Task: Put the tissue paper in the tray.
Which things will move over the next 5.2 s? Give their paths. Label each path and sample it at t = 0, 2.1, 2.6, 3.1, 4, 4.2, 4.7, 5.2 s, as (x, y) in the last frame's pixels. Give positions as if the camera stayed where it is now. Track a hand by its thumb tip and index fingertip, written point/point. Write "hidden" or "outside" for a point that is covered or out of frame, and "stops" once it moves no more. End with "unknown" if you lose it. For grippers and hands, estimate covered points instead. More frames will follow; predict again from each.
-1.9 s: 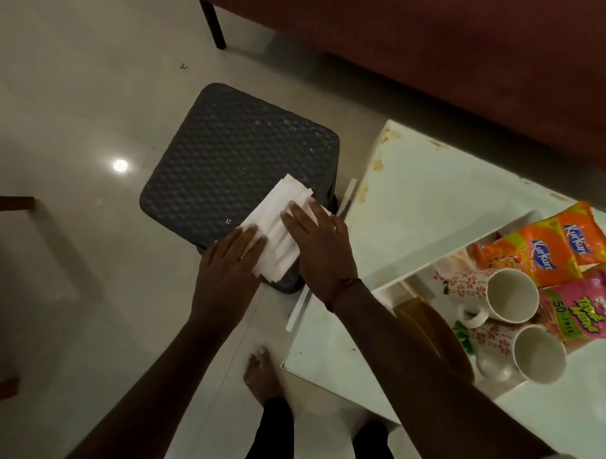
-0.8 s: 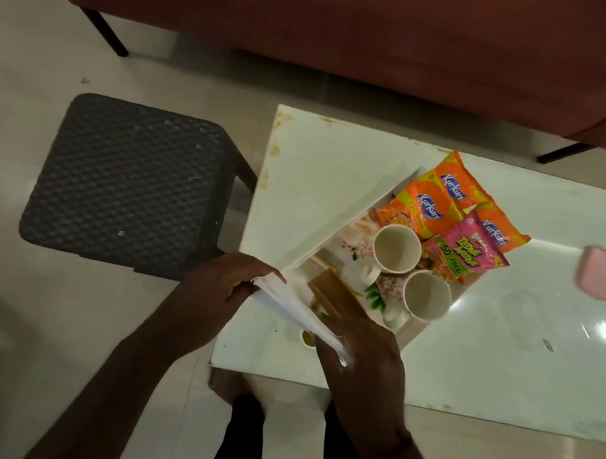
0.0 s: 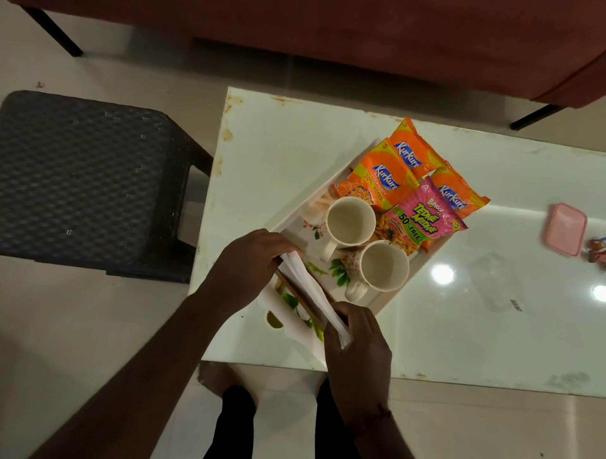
white tissue paper stack: (314, 295) (299, 302) (299, 302) (300, 299) (321, 208) (325, 197) stops
white serving tray with mugs and snacks: (360, 244) (360, 244) (356, 245) (352, 246) (401, 214) (402, 205) (395, 203) (389, 201)
left hand: (279, 261)/(294, 251) (268, 327)/(255, 324) unknown
right hand: (325, 329)/(330, 308) (455, 132)/(435, 159) unknown

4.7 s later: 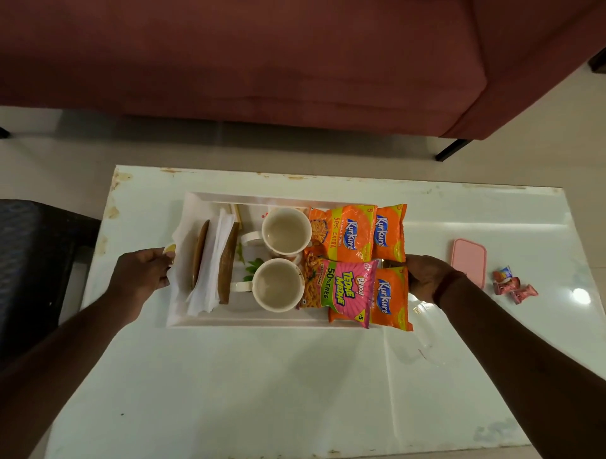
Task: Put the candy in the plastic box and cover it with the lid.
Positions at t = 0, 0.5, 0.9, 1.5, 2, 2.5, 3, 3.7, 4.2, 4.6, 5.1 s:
clear plastic box: (419, 339) (419, 339) (419, 339) (419, 339) (419, 339) (419, 339) (419, 339) (419, 339) (427, 322) (458, 289) (463, 278)
bunch of wrapped candies: (511, 285) (511, 285) (511, 285) (511, 285) (511, 285) (511, 285) (511, 285) (511, 285) (511, 285) (502, 282) (499, 278)
left hand: (173, 252)/(175, 251) (172, 252)/(174, 253) (171, 253)/(174, 255) (174, 253)/(174, 255) (170, 252)/(168, 250) (154, 242)/(156, 233) (302, 293)/(300, 277) (439, 337)/(417, 347) (441, 325)/(437, 334) (463, 293)/(452, 298) (467, 279)/(449, 279)
right hand: (386, 253)/(375, 259) (380, 249)/(369, 252) (379, 249)/(369, 253) (381, 249)/(371, 256) (388, 235)/(372, 245) (424, 229)/(405, 240) (505, 268)/(491, 258) (505, 324)/(511, 302) (517, 307)/(550, 272) (507, 291)/(522, 257) (513, 285)/(512, 275)

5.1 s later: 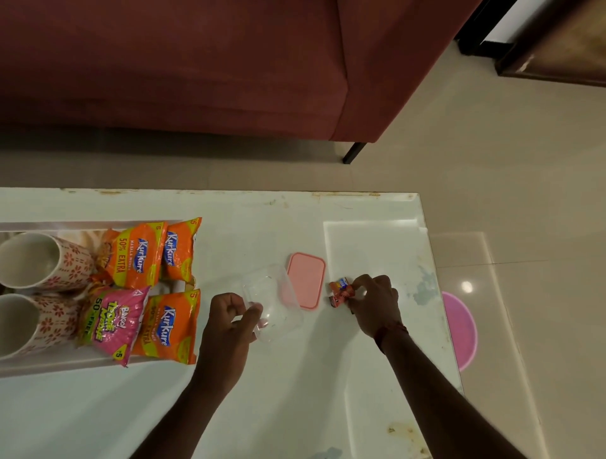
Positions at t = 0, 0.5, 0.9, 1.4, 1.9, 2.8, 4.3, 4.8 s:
clear plastic box: (271, 301) (272, 304) (272, 304) (277, 307) (270, 308) (262, 313) (254, 316) (267, 316)
pink plastic lid: (304, 280) (304, 280) (304, 280) (304, 280) (304, 280) (301, 274) (279, 313) (270, 313)
bunch of wrapped candies: (341, 292) (339, 293) (337, 293) (337, 298) (271, 318) (256, 314) (247, 313) hidden
left hand: (261, 305)/(246, 305) (264, 309)/(249, 307) (264, 307)/(251, 306) (268, 308)/(254, 308) (269, 315)/(258, 308) (238, 313)/(236, 309) (241, 315)/(237, 309) (245, 313)/(242, 307)
right hand: (349, 300)/(350, 289) (329, 301)/(335, 270) (339, 297)/(332, 293) (322, 309)/(324, 300) (274, 321)/(265, 307) (288, 278)/(320, 253) (295, 297)/(287, 283) (289, 300)/(291, 282)

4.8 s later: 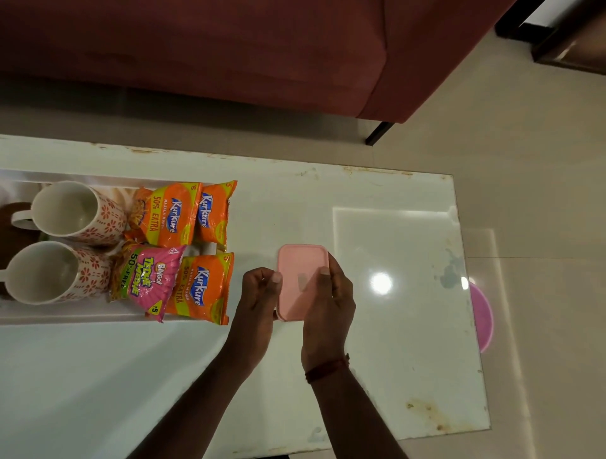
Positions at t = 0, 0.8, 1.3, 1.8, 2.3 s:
pink plastic lid: (303, 282) (297, 290) (293, 291) (294, 283) (294, 280)
left hand: (287, 276)/(277, 273) (285, 259)/(284, 254) (279, 260)/(283, 257) (291, 288)/(290, 282) (278, 280)/(269, 272)
right hand: (325, 270)/(326, 252) (311, 251)/(297, 259) (309, 256)/(297, 262) (313, 243)/(311, 257) (314, 260)/(308, 267)

